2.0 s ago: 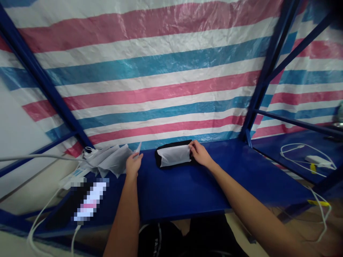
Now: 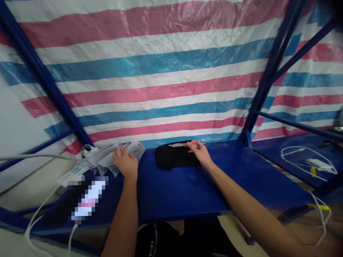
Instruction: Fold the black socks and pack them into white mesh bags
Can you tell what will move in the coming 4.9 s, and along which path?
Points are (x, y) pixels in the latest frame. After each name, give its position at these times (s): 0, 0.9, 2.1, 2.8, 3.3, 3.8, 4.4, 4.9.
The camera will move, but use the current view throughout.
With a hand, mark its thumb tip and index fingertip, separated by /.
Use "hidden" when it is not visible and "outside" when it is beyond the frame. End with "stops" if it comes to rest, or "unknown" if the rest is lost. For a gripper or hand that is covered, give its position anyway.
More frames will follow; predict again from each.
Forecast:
white mesh bag with barcode label: (180, 145) (148, 145) (156, 159) stops
black sock: (176, 157) (185, 162) (207, 178) (202, 191) (199, 173) (195, 170) (195, 164) (194, 160)
left hand: (133, 153)/(130, 144) (144, 156)/(148, 147) (183, 170)/(184, 169) (197, 229)/(209, 216) (191, 162)/(189, 153) (190, 164)/(186, 160) (190, 169)/(190, 165) (190, 165)/(191, 160)
right hand: (188, 143)/(190, 145) (199, 185)/(192, 172) (218, 162)/(218, 162) (184, 192)/(180, 172) (200, 151)/(195, 154) (195, 160)/(195, 155) (198, 165)/(195, 164) (197, 167)/(192, 161)

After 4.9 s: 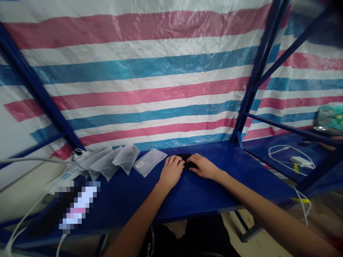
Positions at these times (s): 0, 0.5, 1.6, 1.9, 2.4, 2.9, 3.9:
white mesh bag with barcode label: (150, 162) (150, 162) (151, 158) (173, 154) (174, 148) (180, 151) (170, 152)
black sock: (186, 162) (186, 167) (177, 167) (176, 164) (175, 167) (175, 167) (183, 161)
left hand: (184, 167)/(185, 162) (182, 164)/(183, 164) (161, 157)/(164, 154) (169, 158)/(173, 155) (168, 155)/(170, 150) (173, 158)/(174, 157) (171, 157)/(173, 154)
right hand: (191, 168)/(186, 163) (189, 161)/(188, 163) (176, 158)/(175, 150) (179, 157)/(176, 154) (177, 158)/(173, 150) (177, 159)/(174, 156) (185, 154)/(182, 151)

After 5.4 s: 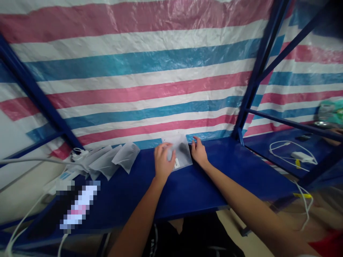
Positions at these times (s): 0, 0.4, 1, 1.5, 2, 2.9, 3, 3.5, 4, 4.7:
white mesh bag with barcode label: (178, 151) (177, 158) (174, 160) (171, 158) (173, 156) (172, 156) (173, 153) (178, 153) (179, 158) (137, 155)
black sock: (185, 151) (179, 153) (175, 155) (172, 155) (171, 156) (169, 156) (170, 154) hidden hidden hidden
left hand: (176, 153)/(173, 145) (183, 155)/(181, 149) (177, 153)/(177, 152) (174, 152)/(174, 151) (174, 152)/(173, 152) (167, 147)/(168, 148) (167, 148)/(165, 145) (175, 154)/(174, 152) (178, 157)/(176, 156) (132, 156)/(129, 157)
right hand: (193, 142)/(193, 138) (185, 144)/(187, 145) (181, 153)/(182, 151) (180, 154)/(180, 150) (179, 157)/(180, 157) (181, 152)/(182, 155) (184, 150)/(185, 151) (185, 155)/(179, 151) (181, 156)/(175, 155) (183, 151)/(182, 147)

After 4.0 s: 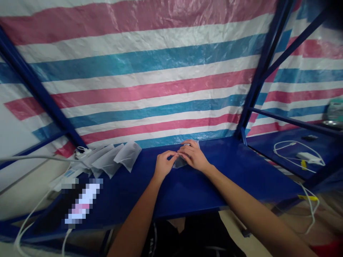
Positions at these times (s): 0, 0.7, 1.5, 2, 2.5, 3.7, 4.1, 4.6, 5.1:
white mesh bag with barcode label: (181, 158) (139, 153) stops
white mesh bag with barcode label: hidden hidden hidden hidden (126, 196) (171, 149) (164, 150) (176, 148) (177, 151)
left hand: (179, 156)/(178, 156) (134, 154)/(131, 155) unknown
right hand: (182, 155)/(176, 154) (185, 150)/(184, 146) (180, 159)/(178, 155) (180, 159)/(178, 155) (177, 162)/(175, 156) (186, 149)/(184, 147) (180, 157)/(179, 156) (193, 145)/(192, 142) (185, 153)/(180, 151)

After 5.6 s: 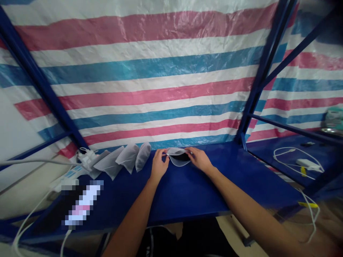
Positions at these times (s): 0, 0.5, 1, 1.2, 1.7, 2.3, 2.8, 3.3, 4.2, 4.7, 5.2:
white mesh bag with barcode label: (178, 156) (178, 149) (180, 156) (170, 153) (174, 167) (176, 171) (176, 171) (176, 172) (172, 175) (173, 175) (170, 174)
black sock with orange logo: (181, 157) (179, 149) (181, 154) (189, 156) (189, 151) (184, 155) (183, 156) (183, 156) (186, 158) (188, 159) (189, 178)
left hand: (168, 155)/(168, 151) (170, 151)/(176, 152) (173, 155)/(174, 159) (161, 151)/(163, 155) (169, 168)/(175, 162) (186, 173)/(184, 161) (187, 174)/(183, 160) (182, 170)/(183, 161) (178, 169)/(181, 161) (180, 169)/(181, 161) (178, 172)/(179, 159)
right hand: (187, 153)/(183, 150) (188, 150)/(191, 148) (181, 156)/(180, 159) (187, 152)/(184, 155) (190, 148)/(187, 151) (185, 153)/(183, 154) (184, 154)/(182, 154) (185, 155)/(183, 155) (186, 154)/(184, 158) (188, 154)/(185, 159) (189, 172)/(187, 177)

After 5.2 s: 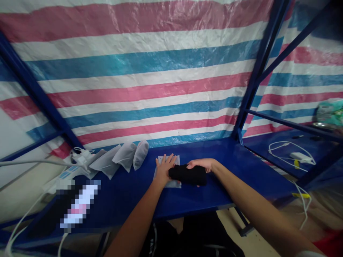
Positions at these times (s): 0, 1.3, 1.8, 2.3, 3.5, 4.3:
white mesh bag with barcode label: (168, 171) (149, 172) stops
black sock with orange logo: (188, 175) (180, 156) (190, 148) (193, 167) (194, 167) (194, 170)
left hand: (177, 169)/(178, 157) (165, 155)/(166, 146) (172, 156)/(172, 153) (187, 194)/(193, 188) (186, 189)/(193, 182) (184, 200)/(186, 183)
right hand: (188, 169)/(186, 174) (192, 147)/(192, 142) (212, 133)/(210, 135) (205, 192)/(198, 180) (193, 195)/(196, 194) (202, 192)/(194, 199)

